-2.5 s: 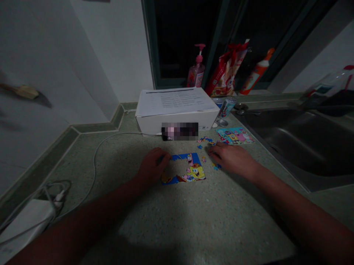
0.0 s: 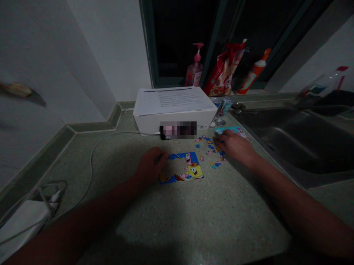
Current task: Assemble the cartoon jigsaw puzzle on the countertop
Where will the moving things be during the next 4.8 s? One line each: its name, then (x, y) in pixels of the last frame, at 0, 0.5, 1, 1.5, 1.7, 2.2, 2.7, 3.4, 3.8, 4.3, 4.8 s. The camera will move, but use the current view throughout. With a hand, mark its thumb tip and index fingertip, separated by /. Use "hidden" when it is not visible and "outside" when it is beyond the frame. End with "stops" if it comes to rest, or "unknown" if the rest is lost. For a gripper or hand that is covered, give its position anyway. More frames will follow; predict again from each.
small pink and blue jigsaw piece: (215, 139) (214, 139) (213, 139) (214, 140) (214, 140) (214, 141) (210, 144) (184, 167) (182, 170) stops
right hand: (217, 141)/(215, 141) (215, 142)/(214, 141) (215, 142)/(213, 142) (215, 142)/(215, 142) (215, 142)/(215, 143) (215, 142)/(215, 143) (212, 146)/(211, 145) (187, 169)/(186, 169) (186, 171)/(184, 171) stops

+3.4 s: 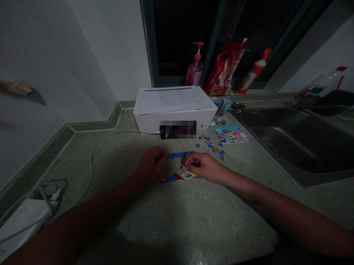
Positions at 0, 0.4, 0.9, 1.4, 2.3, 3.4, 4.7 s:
right hand: (187, 168)/(186, 168) (186, 170)/(184, 170) (187, 170)/(183, 170) (187, 170)/(183, 170) (188, 172)/(184, 174) (191, 169)/(187, 171) (216, 148)/(213, 150)

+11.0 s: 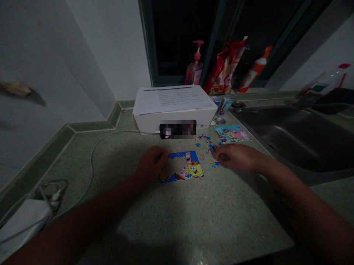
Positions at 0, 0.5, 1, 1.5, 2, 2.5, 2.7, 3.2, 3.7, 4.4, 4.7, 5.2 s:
small pale pink jigsaw piece: hidden hidden hidden hidden (210, 151) (211, 153) (211, 154) (211, 155) (209, 155) (185, 163) (183, 165) (183, 165)
left hand: (166, 154)/(167, 159) (166, 154)/(166, 159) (166, 154)/(167, 159) (166, 154)/(166, 159) (165, 154)/(166, 159) (166, 154)/(167, 159) (166, 154)/(167, 159) (166, 154)/(167, 159) (165, 154)/(167, 159) (177, 167)/(179, 163) (176, 166)/(177, 166) (175, 165)/(176, 167)
right hand: (224, 162)/(218, 161) (223, 162)/(219, 162) (223, 163)/(221, 163) (214, 150)/(209, 149) (213, 152)/(209, 154) (214, 154)/(213, 156) (214, 155)/(213, 155) (214, 155)/(214, 155) (213, 155)/(212, 156) (187, 163)/(187, 162) (184, 165)/(185, 164) (183, 165)/(186, 163)

